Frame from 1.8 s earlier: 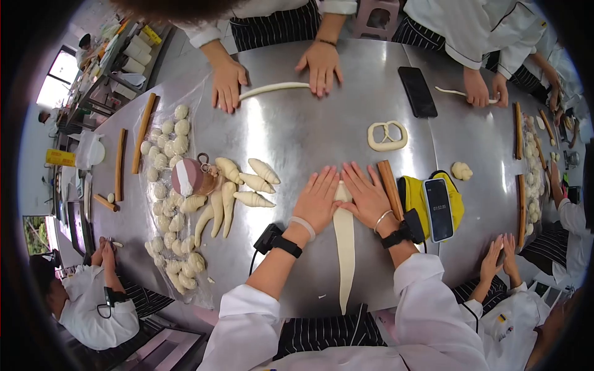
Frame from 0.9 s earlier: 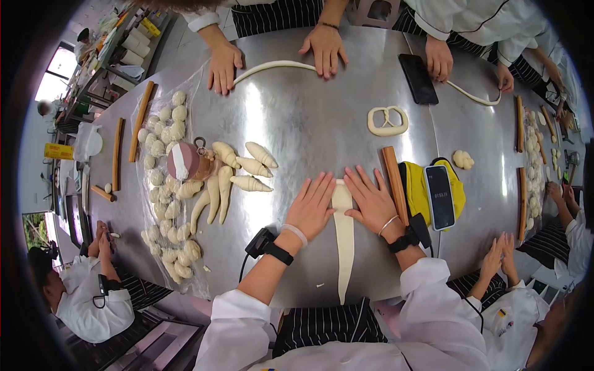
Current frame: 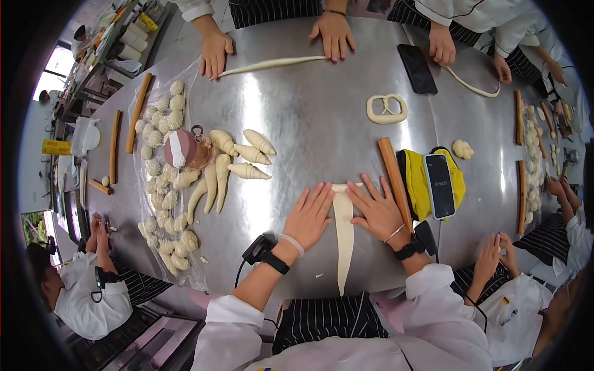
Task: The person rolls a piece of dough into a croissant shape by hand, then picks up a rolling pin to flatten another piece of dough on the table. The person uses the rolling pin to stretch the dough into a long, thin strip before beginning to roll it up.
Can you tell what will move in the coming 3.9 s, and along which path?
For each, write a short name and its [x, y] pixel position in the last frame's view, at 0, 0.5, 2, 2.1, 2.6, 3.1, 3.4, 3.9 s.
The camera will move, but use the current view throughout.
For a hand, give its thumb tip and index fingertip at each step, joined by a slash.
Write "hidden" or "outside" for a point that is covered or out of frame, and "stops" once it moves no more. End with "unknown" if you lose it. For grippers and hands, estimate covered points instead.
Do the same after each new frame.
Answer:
dough strip / croissant: [344, 232] [345, 235] [344, 248] [344, 251] [349, 239] [328, 206] stops
left hand: [329, 222]/[330, 190] [336, 210]/[335, 181] [339, 233]/[338, 219] [342, 239]/[339, 222] [345, 266]/[356, 258] [329, 234]/[339, 227] [333, 234]/[343, 230] [336, 237]/[347, 231]
right hand: [352, 224]/[349, 189] [339, 215]/[344, 178] [348, 233]/[342, 219] [348, 237]/[344, 226] [351, 227]/[347, 212] [325, 187]/[320, 172] [328, 172]/[325, 165] [327, 190]/[325, 179]

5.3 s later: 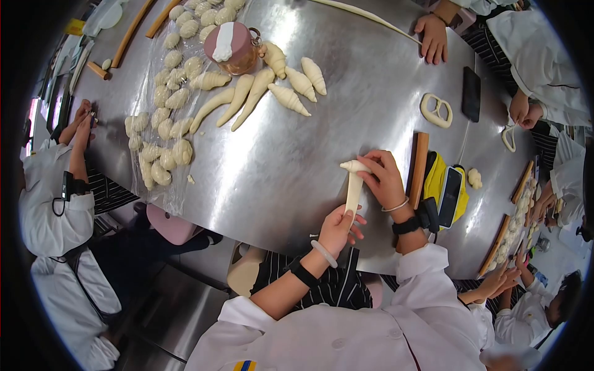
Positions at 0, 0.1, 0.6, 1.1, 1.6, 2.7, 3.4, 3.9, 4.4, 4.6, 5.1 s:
dough strip / croissant: [355, 181] [354, 182] [353, 186] [351, 191] [350, 194] [344, 209] [342, 219] [341, 227] [337, 235] [336, 238] [333, 243]
right hand: [359, 175]/[359, 157] [359, 177]/[360, 162] [361, 178]/[363, 164] [355, 189]/[358, 174] [360, 193]/[360, 177] [350, 212]/[352, 194] [348, 219]/[351, 205] [346, 231]/[350, 218] [345, 240]/[344, 227] [344, 243]/[344, 232] [342, 245]/[343, 233]

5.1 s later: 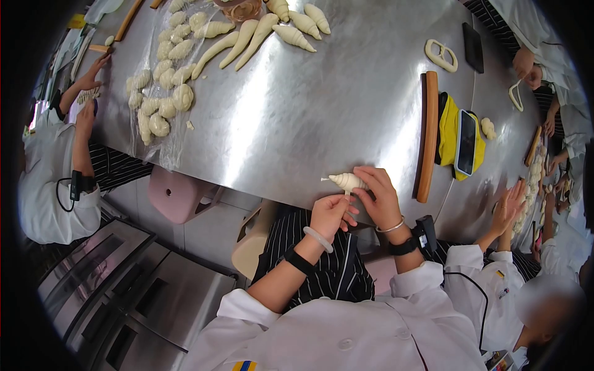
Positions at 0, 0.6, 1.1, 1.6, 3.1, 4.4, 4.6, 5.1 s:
dough strip / croissant: [347, 182] [343, 192] [306, 172] [282, 65] [290, 58] stops
tapered dough piece: [213, 51] [213, 51] [213, 51] [213, 51] [213, 67] [379, 106] [376, 114] [380, 108]
wooden rolling pin: [430, 137] [430, 137] [430, 137] [430, 137] [430, 137] [430, 137] [426, 126] [397, 123]
left hand: [347, 196]/[354, 201] [345, 202]/[351, 209] [311, 184]/[320, 191] [285, 76]/[287, 75] [215, 58]/[217, 46] [375, 121]/[363, 115] [401, 108]/[400, 80] [373, 89]/[383, 55]
right hand: [358, 189]/[358, 172] [349, 206]/[351, 182] [316, 189]/[316, 164] [280, 73]/[289, 56] [391, 152]/[410, 131] [374, 68]/[385, 47] [433, 120]/[448, 110] [416, 167]/[430, 156]

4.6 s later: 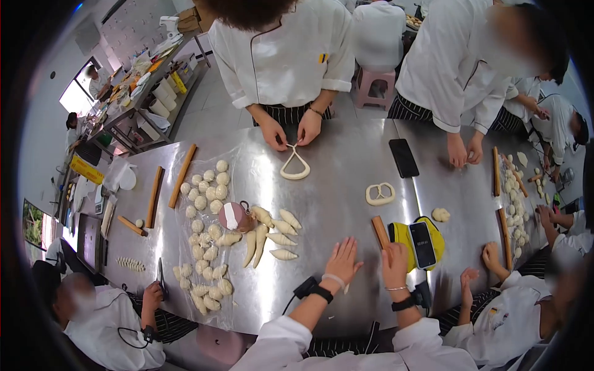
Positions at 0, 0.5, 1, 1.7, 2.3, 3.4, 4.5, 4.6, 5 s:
tapered dough piece: [346, 269] [348, 263] [348, 263] [348, 263] [348, 263] [348, 263] [347, 255] stops
wooden rolling pin: [388, 250] [370, 257] [355, 260] [346, 237] [353, 263] [340, 259] [349, 250] stops
left hand: [359, 259]/[353, 240] [332, 265]/[330, 245] [337, 264]/[333, 248] [340, 240]/[341, 228] [355, 250]/[360, 232] [329, 274]/[317, 267] [351, 276]/[343, 270] [349, 273]/[341, 270] [348, 271]/[352, 278]
right hand: [381, 256]/[389, 243] [386, 285]/[393, 274] [377, 269]/[377, 256] [362, 229]/[364, 219] [368, 281]/[373, 266] [352, 248]/[353, 227] [356, 257]/[354, 247] [353, 254]/[352, 245] [340, 229]/[348, 211]

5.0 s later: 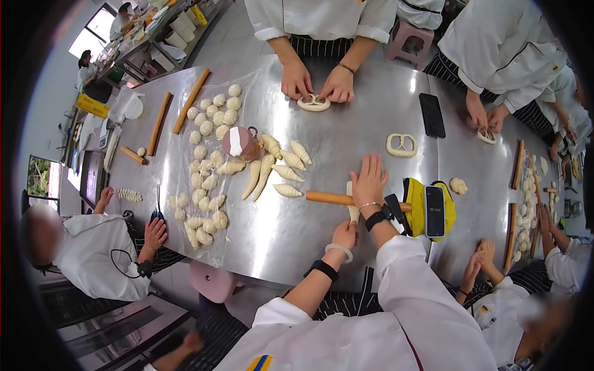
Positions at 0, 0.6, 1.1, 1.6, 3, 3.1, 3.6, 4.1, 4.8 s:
tapered dough piece: [353, 204] [354, 207] [354, 211] [356, 212] [353, 215] [353, 214] [351, 219] [351, 222] [352, 229]
wooden rolling pin: [358, 201] [360, 218] [361, 207] [359, 229] [362, 224] [361, 224] [360, 232] [359, 243] [354, 269]
left hand: [353, 222]/[356, 230] [353, 233]/[355, 238] [353, 237]/[355, 243] [349, 246]/[353, 252] [343, 260]/[350, 264] [343, 260]/[350, 263] [343, 263]/[349, 271] [339, 274]/[344, 283] [335, 283]/[339, 292]
right hand: [354, 173]/[366, 156] [352, 199]/[367, 179] [357, 179]/[375, 160] [351, 213]/[370, 194] [357, 231]/[357, 218] [358, 212]/[368, 197] [354, 209]/[370, 191] [346, 231]/[358, 213] [355, 278]/[355, 263]

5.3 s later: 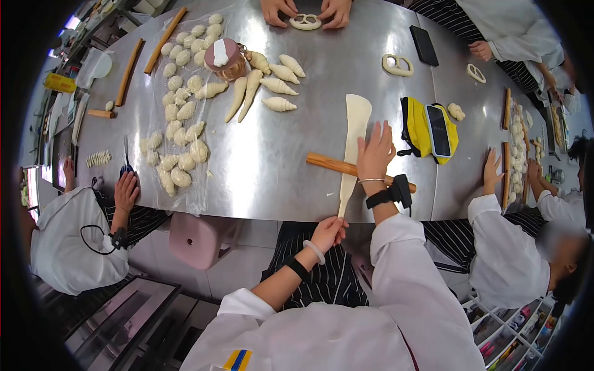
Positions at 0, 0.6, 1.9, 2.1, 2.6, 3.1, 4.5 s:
tapered dough piece: [353, 148] [354, 150] [354, 148] [354, 150] [358, 162] [392, 198] [359, 106]
wooden rolling pin: [361, 172] [355, 205] [396, 132] stops
left hand: [341, 217]/[347, 227] [338, 225]/[342, 235] [351, 105]/[356, 99] [356, 108]/[360, 102] [354, 131]/[359, 125] [385, 209]/[404, 191] [352, 139]/[343, 138]
right hand: [362, 138]/[376, 123] [339, 211]/[348, 188] [373, 106]/[375, 95] [365, 113]/[368, 102] [377, 132]/[380, 125] [425, 208]/[427, 199] [393, 135]/[405, 130]

